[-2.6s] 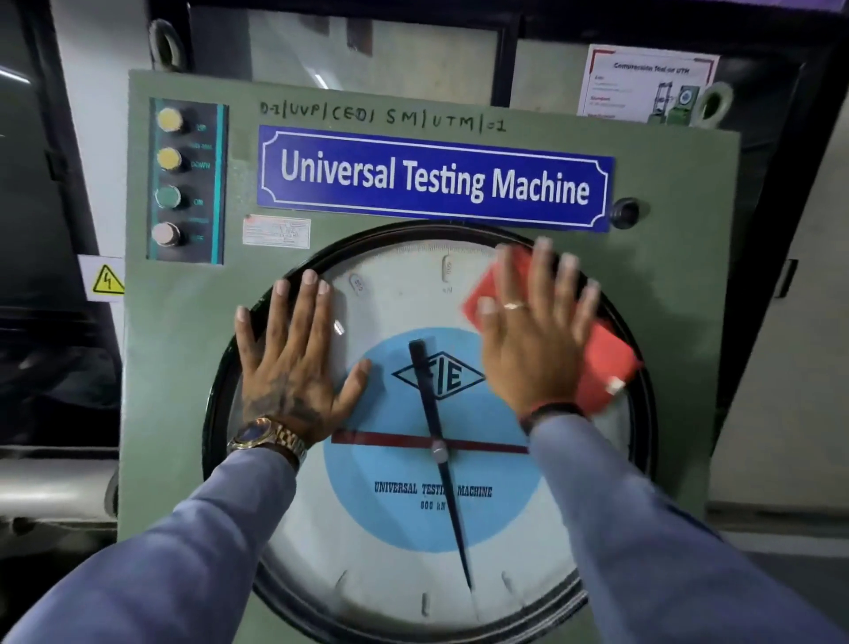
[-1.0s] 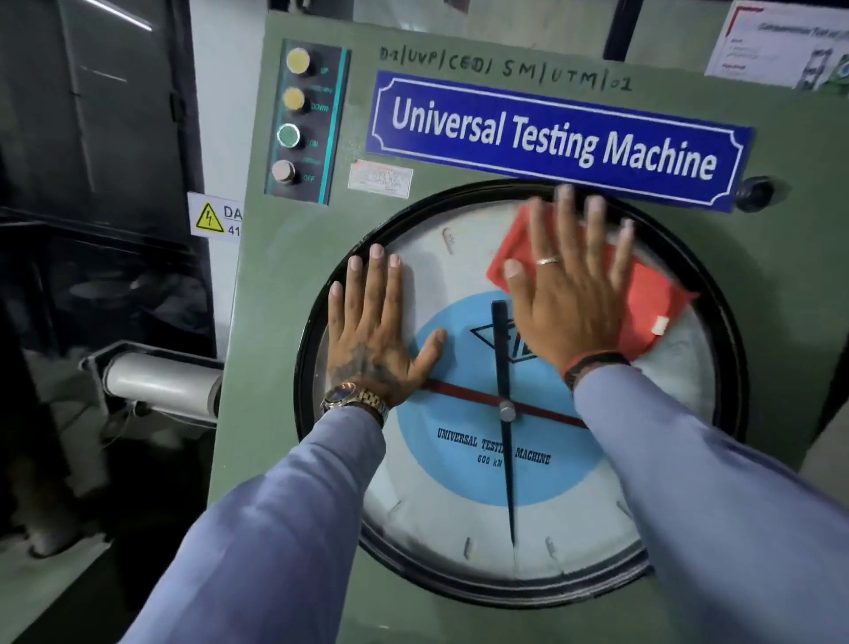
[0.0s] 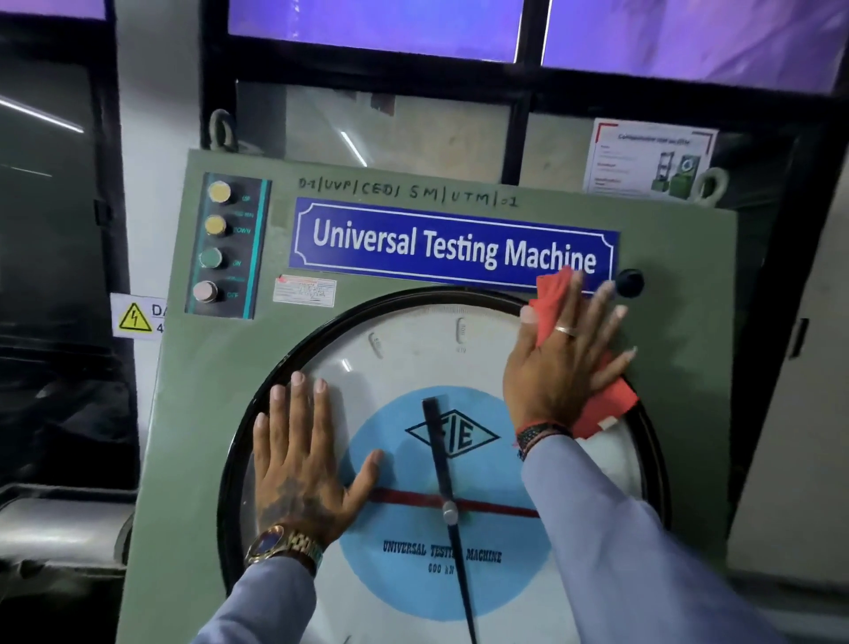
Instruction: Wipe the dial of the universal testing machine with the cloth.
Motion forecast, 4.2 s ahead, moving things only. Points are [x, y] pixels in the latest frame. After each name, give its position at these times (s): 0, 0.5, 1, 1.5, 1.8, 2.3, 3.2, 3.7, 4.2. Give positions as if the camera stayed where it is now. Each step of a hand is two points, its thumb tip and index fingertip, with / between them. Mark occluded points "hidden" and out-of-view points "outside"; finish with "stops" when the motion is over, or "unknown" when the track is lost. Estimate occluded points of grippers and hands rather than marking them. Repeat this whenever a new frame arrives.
folded red cloth: [578, 356] [384, 331] [582, 364] [445, 318] [387, 326] [598, 407] [526, 424] [389, 443] outside
left hand: [372, 451]/[313, 385] [373, 448]/[309, 386] [390, 425]/[325, 364] [371, 449]/[313, 388] [372, 454]/[313, 395] [404, 410]/[358, 339] [387, 443]/[332, 361] [217, 414]/[158, 331] unknown
right hand: [532, 314]/[581, 277] [326, 339]/[307, 300] [538, 333]/[556, 290] [372, 324]/[364, 274] [327, 345]/[309, 302] [551, 374]/[577, 333] [457, 412]/[493, 357] [470, 400]/[391, 370] outside

